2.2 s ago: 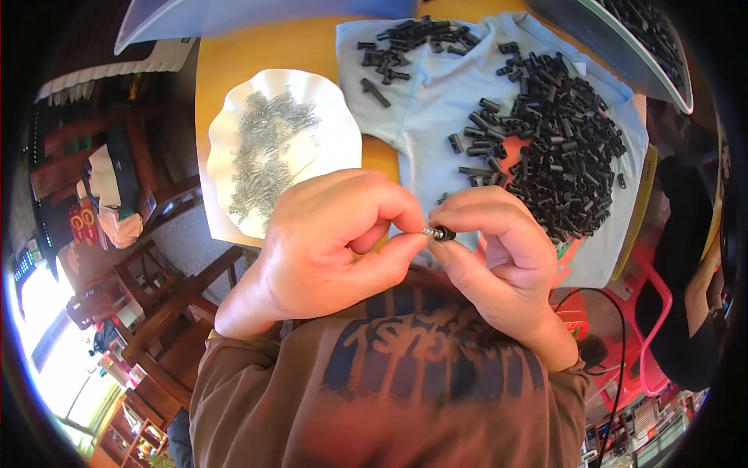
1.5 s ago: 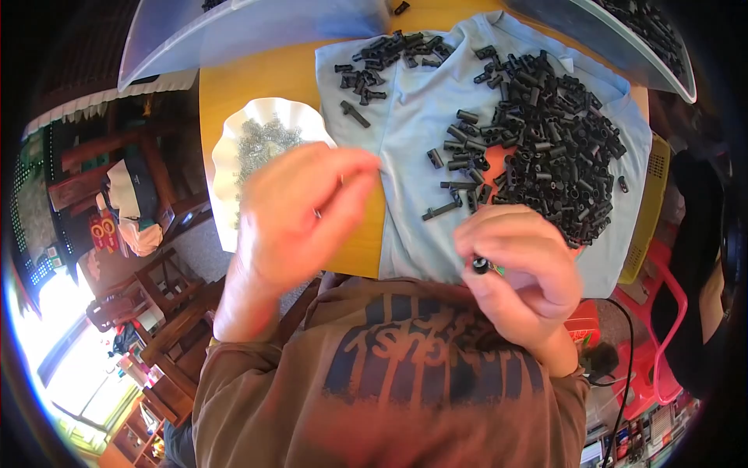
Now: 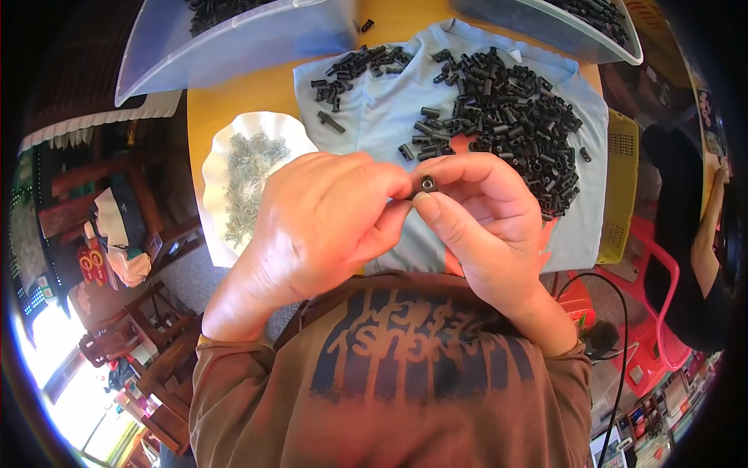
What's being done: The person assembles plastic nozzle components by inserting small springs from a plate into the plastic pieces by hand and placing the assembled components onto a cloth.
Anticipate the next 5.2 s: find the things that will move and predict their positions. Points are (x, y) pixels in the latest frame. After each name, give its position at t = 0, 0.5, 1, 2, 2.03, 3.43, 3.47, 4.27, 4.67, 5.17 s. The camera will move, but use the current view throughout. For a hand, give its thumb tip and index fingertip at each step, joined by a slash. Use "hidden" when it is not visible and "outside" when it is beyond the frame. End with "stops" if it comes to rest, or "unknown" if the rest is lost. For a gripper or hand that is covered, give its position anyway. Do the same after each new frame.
black plastic nozzle barrel: (428, 184) (447, 192) (434, 212) (434, 244) (434, 243) (411, 241) (411, 243) (418, 251) (421, 248) (432, 252)
small metal spring: (428, 184) (447, 192) hidden hidden hidden hidden hidden hidden hidden hidden
black plastic plunger: (404, 199) (414, 207) (416, 211) (428, 245) (428, 243) (407, 229) (407, 230) hidden hidden hidden
left hand: (391, 200)/(395, 189) (415, 224)/(403, 193) (414, 219)/(409, 191) (414, 250)/(441, 226) (414, 251)/(441, 223) (416, 247)/(413, 193) (418, 248)/(414, 194) (426, 252)/(425, 207) (424, 247)/(437, 198) (442, 258)/(429, 211)
right hand: (425, 204)/(424, 173) (448, 216)/(449, 181) (429, 223)/(442, 205) (438, 255)/(438, 236) (438, 256)/(438, 235) (433, 246)/(410, 241) (434, 248)/(411, 242) (432, 254)/(415, 246) (438, 252)/(420, 244) (455, 241)/(429, 245)

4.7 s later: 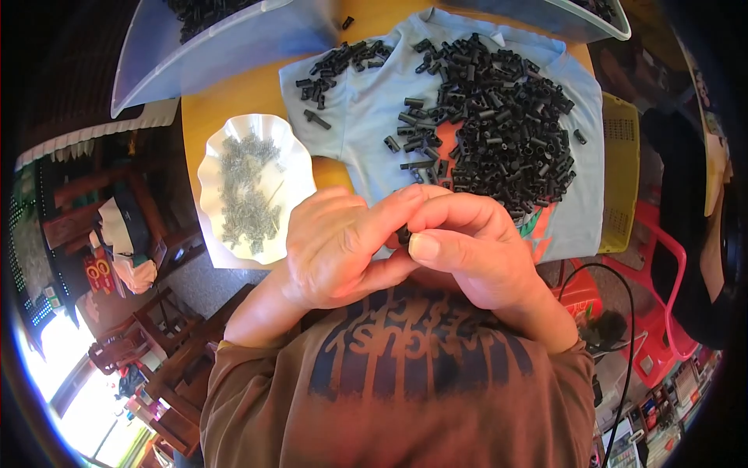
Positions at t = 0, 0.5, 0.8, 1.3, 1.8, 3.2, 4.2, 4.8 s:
black plastic nozzle barrel: (404, 238) (416, 241) (424, 247) (436, 229) (433, 227) (427, 230) (427, 241) (407, 255)
left hand: (412, 238)/(416, 185) (429, 248)/(411, 200) (435, 252)/(416, 206) (405, 252)/(443, 207) (413, 233)/(423, 198) (425, 236)/(440, 172) (423, 235)/(440, 184) (402, 223)/(408, 187)
right hand: (420, 240)/(402, 233) (438, 228)/(411, 234) (441, 230)/(414, 230) (441, 242)/(435, 221) (435, 236)/(452, 216) (442, 247)/(423, 239) (451, 235)/(426, 233) (407, 224)/(393, 228)

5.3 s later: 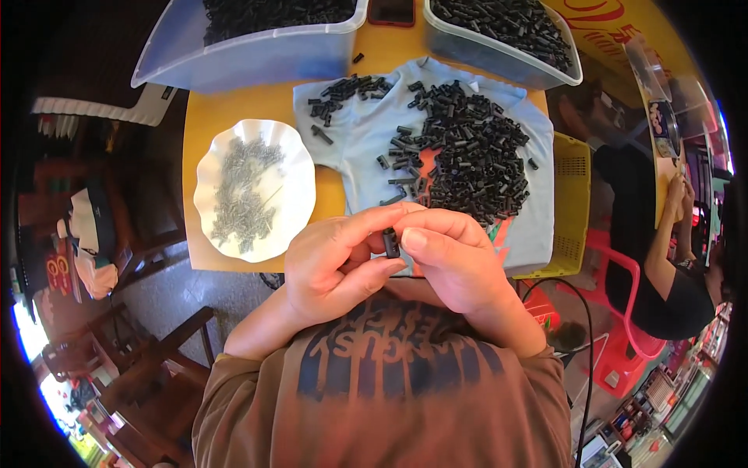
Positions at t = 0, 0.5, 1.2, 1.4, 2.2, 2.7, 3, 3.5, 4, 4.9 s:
black plastic nozzle barrel: (392, 247) (426, 225) (429, 207) (436, 201) hidden hidden hidden hidden hidden hidden
black plastic plunger: (389, 234) (424, 210) (428, 193) (436, 187) hidden hidden hidden hidden hidden hidden
black plastic nozzle barrel: hidden hidden hidden hidden hidden hidden hidden (501, 152) (462, 201) (400, 239)
black plastic plunger: hidden hidden hidden hidden hidden hidden (428, 166) (453, 182) (415, 196) hidden
left hand: (393, 267)/(394, 207) (423, 252)/(426, 186) (428, 233)/(427, 169) (433, 237)/(437, 170) (412, 208)/(419, 183) (436, 169)/(435, 156) (427, 174)/(421, 164) (443, 167)/(444, 175) (388, 147)/(440, 180) (267, 183)/(265, 171)
right hand: (417, 237)/(392, 240) (448, 210)/(429, 214) (446, 192)/(432, 199) (460, 194)/(453, 188) (523, 127)/(528, 119) (515, 153)/(517, 150) (514, 152)/(515, 148) (502, 167)/(512, 153) (458, 218)/(464, 195) (402, 253)/(396, 232)

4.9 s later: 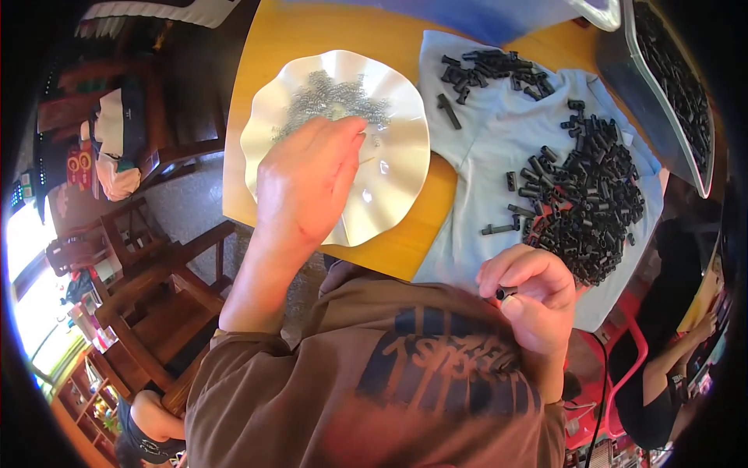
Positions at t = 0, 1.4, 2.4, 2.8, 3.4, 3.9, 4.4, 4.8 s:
black plastic nozzle barrel: (506, 292) (493, 273) (492, 273) (482, 265) (377, 208) (365, 210) (411, 240) (471, 284)
black plastic plunger: hidden hidden hidden hidden hidden (303, 182) (325, 183) (383, 208)
small metal spring: hidden hidden hidden (375, 145) (372, 187) (359, 188) (411, 207) (475, 250)
left hand: (355, 143)/(358, 126) (365, 144)/(360, 139) (362, 129)/(365, 120) (361, 139)/(367, 128) (347, 177)/(360, 160) (342, 186)/(347, 168) (370, 188)/(385, 160) (454, 252)/(482, 236)
right hand: (501, 307)/(506, 282) (492, 287)/(494, 264) (492, 286)/(493, 263) (486, 275)/(482, 250) (387, 210)/(370, 196) (369, 200)/(360, 197) (413, 213)/(399, 226) (484, 254)/(461, 266)

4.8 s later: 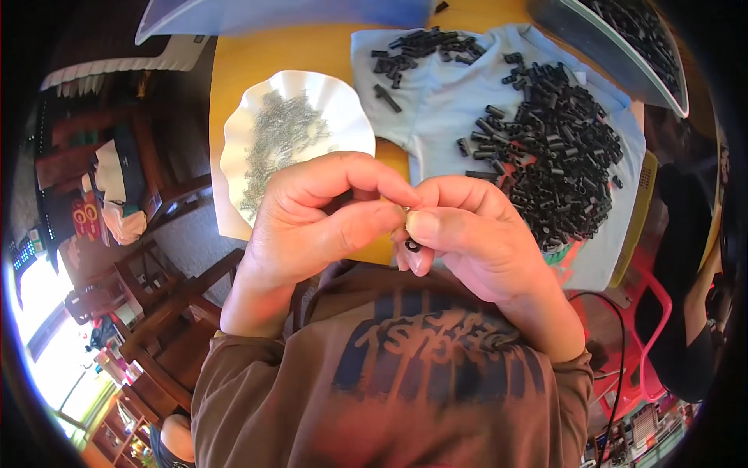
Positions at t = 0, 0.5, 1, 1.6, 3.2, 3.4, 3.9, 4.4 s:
black plastic nozzle barrel: (414, 245) (483, 218) (501, 233) (504, 239) (535, 247) (534, 245) (535, 255) (527, 260)
black plastic plunger: (325, 193) (406, 211) (417, 205) (429, 199) (524, 246) (526, 246) hidden hidden
small metal spring: (408, 211) (467, 221) hidden hidden hidden hidden hidden hidden
left hand: (386, 216)/(411, 196) (454, 219)/(458, 197) (471, 243)/(502, 223) (428, 219)/(466, 171) (502, 240)/(534, 222) (500, 239)/(536, 233) (502, 241)/(546, 237) (508, 252)/(539, 250)
right hand: (416, 212)/(403, 230) (502, 219)/(469, 197) (514, 232)/(475, 219) (496, 259)/(489, 232) (525, 263)/(536, 237) (524, 256)/(541, 235) (524, 266)/(538, 243) (531, 272)/(512, 250)

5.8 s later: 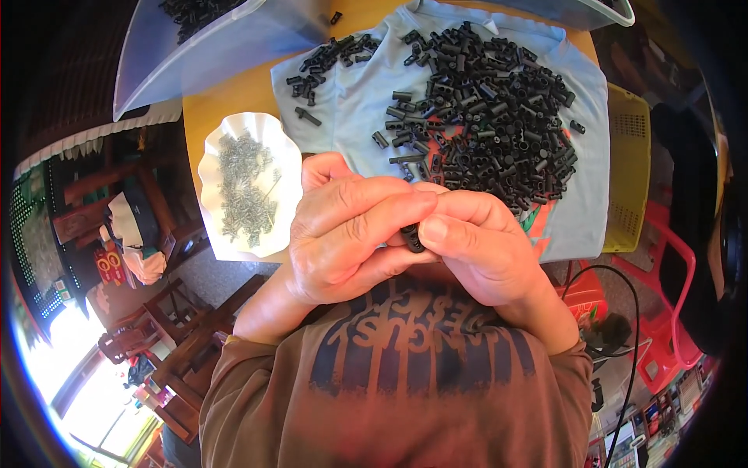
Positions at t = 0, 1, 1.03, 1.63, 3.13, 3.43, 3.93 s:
black plastic nozzle barrel: (413, 239) (422, 64) (424, 25) hidden hidden hidden hidden
left hand: (422, 248)/(425, 195) (434, 96)/(440, 25) (436, 61)/outside (388, 90)/(389, 68) (417, 100)/(416, 84) (437, 110)/(435, 102) (440, 103)/(436, 91)
right hand: (430, 219)/(420, 249) (472, 162)/(439, 143) (475, 160)/(442, 140) (408, 305)/(398, 299) (436, 211)/(423, 202) (459, 190)/(446, 184) (460, 190)/(446, 183)

